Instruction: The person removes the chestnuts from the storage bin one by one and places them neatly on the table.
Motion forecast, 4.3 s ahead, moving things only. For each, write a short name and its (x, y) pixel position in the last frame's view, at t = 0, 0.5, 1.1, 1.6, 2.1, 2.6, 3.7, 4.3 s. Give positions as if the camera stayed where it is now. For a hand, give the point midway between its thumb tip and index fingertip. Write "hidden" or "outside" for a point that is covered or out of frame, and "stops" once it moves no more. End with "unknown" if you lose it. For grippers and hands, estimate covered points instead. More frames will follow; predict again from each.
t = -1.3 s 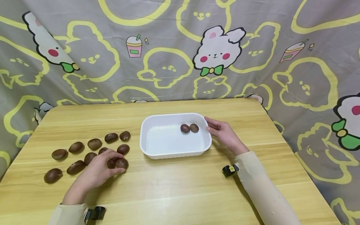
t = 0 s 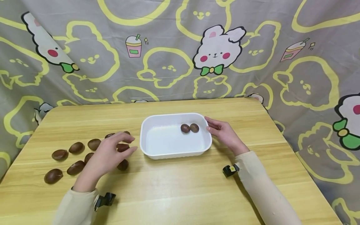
brown chestnut: (185, 128) (185, 128) (185, 128) (186, 128) (188, 132) (189, 136) (181, 132) (175, 134)
left hand: (136, 146) (175, 132) (190, 129) (189, 129) (188, 134) (189, 137) (183, 134) (177, 136)

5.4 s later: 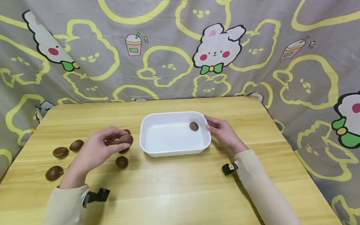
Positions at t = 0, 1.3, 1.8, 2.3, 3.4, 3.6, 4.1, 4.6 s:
brown chestnut: (126, 139) (106, 165) stops
left hand: (127, 141) (107, 167) (109, 166) (107, 158) (168, 118) (177, 116) (193, 121) (196, 128)

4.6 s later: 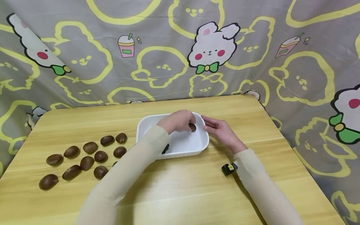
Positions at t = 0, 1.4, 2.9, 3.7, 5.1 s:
brown chestnut: (192, 128) (189, 121) (140, 135) (103, 153) (87, 180)
left hand: (193, 129) (190, 123) (143, 136) (104, 154) (87, 181)

